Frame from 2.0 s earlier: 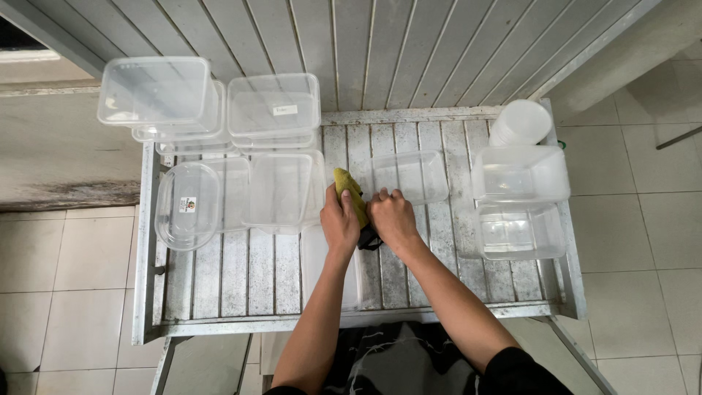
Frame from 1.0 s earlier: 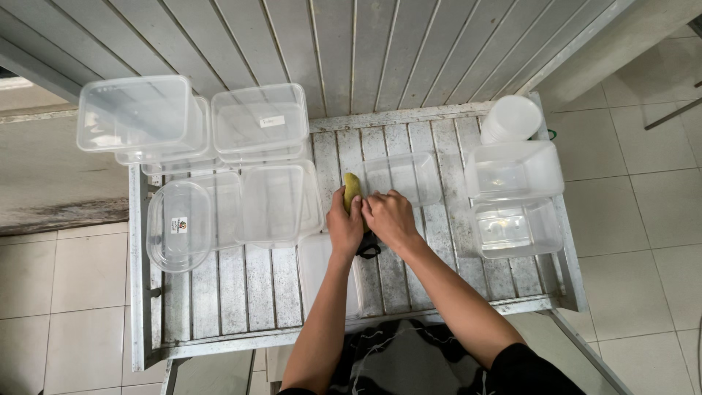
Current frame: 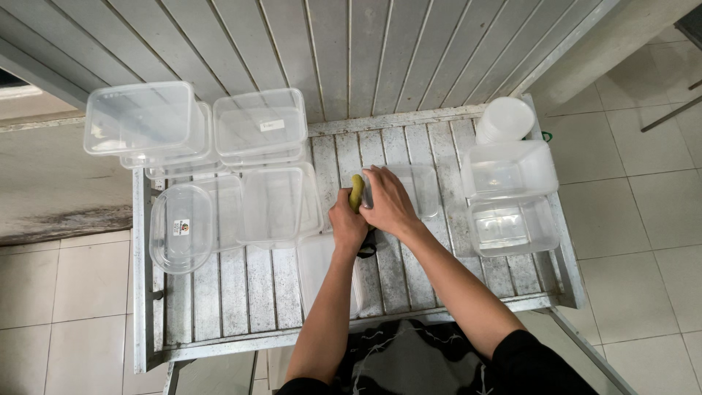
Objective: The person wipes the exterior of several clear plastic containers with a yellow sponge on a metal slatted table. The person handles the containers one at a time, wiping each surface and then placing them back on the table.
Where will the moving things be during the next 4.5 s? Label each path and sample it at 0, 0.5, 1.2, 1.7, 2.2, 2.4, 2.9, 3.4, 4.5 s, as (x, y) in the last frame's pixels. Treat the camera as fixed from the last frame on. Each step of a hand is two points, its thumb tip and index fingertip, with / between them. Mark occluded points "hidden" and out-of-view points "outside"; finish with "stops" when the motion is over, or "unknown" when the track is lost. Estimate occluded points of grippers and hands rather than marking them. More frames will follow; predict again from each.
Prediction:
yellow and black cleaning cloth: (358, 204) (358, 204) (358, 203) (357, 204) (356, 203) (356, 204) (347, 209) (357, 213) (403, 185)
shallow clear plastic container: (399, 193) (396, 192) (394, 193) (394, 193) (395, 188) (396, 186) (401, 185) (387, 185) (386, 182)
left hand: (364, 204)/(354, 193) (362, 204)/(352, 192) (360, 205)/(351, 192) (360, 205)/(350, 193) (358, 204)/(349, 196) (357, 203)/(349, 196) (348, 201)/(337, 197) (362, 202)/(351, 196) (418, 196)/(407, 174)
right hand: (363, 205)/(367, 168) (364, 203)/(363, 166) (367, 166)/(360, 171) (370, 163)/(361, 167) (392, 149)/(383, 154) (418, 135)/(410, 137) (409, 147)/(393, 145) (377, 166)/(374, 144) (417, 182)/(413, 167)

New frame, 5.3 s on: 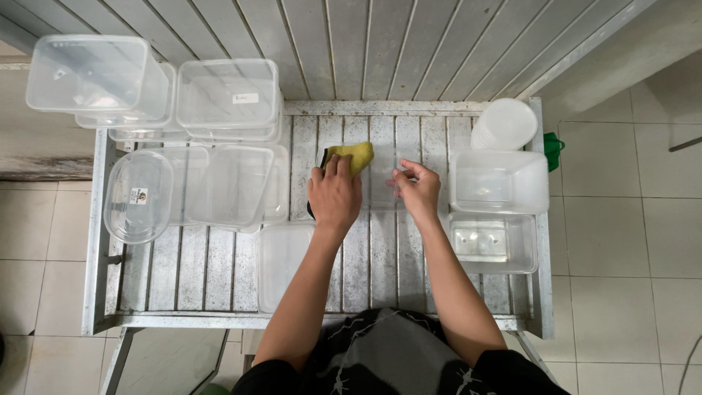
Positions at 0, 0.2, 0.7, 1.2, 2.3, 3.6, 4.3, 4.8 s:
yellow and black cleaning cloth: (344, 162) (358, 167) (368, 172) (363, 176) (356, 176) (339, 173) (365, 173) (350, 170)
left hand: (357, 174)/(347, 154) (360, 168)/(350, 162) (372, 174)/(362, 167) (368, 181)/(350, 163) (386, 190)/(368, 159) (366, 188)/(358, 155) (388, 190)/(387, 158) (378, 183)/(362, 150)
right hand: (396, 172)/(399, 161) (396, 171)/(399, 159) (384, 182)/(384, 167) (394, 170)/(389, 182) (393, 182)/(395, 161) (405, 179)/(406, 158) (403, 182)/(404, 160) (405, 176)/(405, 157)

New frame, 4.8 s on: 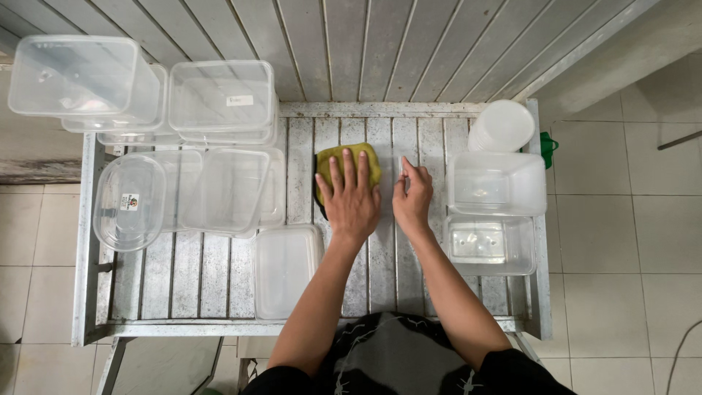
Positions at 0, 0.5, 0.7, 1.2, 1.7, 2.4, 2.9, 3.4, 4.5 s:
yellow and black cleaning cloth: (347, 172) (344, 177) (330, 180) (369, 178) (330, 172) (333, 171) (376, 172) (333, 177) (316, 186)
left hand: (376, 186)/(360, 152) (369, 194)/(363, 158) (352, 195)/(336, 161) (394, 197)/(391, 160) (360, 184)/(337, 151) (360, 185)/(352, 151) (402, 195)/(396, 157) (359, 194)/(339, 161) (303, 186)/(315, 170)
right hand: (402, 178)/(403, 159) (404, 175)/(404, 159) (402, 175)/(402, 159) (405, 176)/(406, 159) (404, 176)/(403, 160) (403, 173)/(403, 159) (408, 169)/(404, 160) (406, 168)/(405, 159) (436, 168)/(427, 174)

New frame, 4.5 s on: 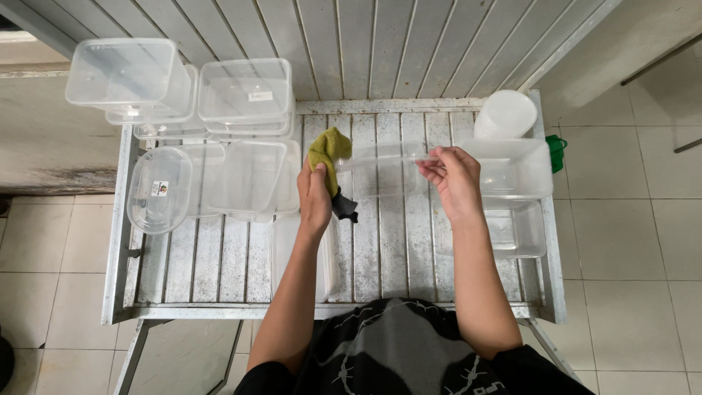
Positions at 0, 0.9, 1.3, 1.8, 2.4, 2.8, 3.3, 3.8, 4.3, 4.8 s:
yellow and black cleaning cloth: (331, 167) (345, 146) (382, 156) (343, 153) (356, 147) (346, 167) (372, 157) (375, 166) (364, 176) (376, 179)
shallow clear plastic container: (381, 170) (369, 162) (373, 159) (378, 167) (382, 164) (384, 180) (392, 174) (394, 185) (397, 167) (406, 174)
left hand: (319, 166)/(330, 153) (371, 153)/(352, 121) (405, 172)/(402, 139) (360, 154)/(347, 124) (380, 152)/(368, 119) (351, 152)/(340, 161) (384, 155)/(371, 143) (382, 159)/(368, 146) (362, 160)/(354, 152) (383, 177)/(373, 165)
right hand: (442, 149)/(434, 154) (402, 180)/(403, 155) (406, 179)/(409, 137) (412, 182)/(411, 140) (414, 179)/(415, 141) (416, 169)/(410, 158) (416, 159)/(406, 158) (398, 171)/(394, 163) (433, 153)/(428, 151) (423, 152)/(428, 140)

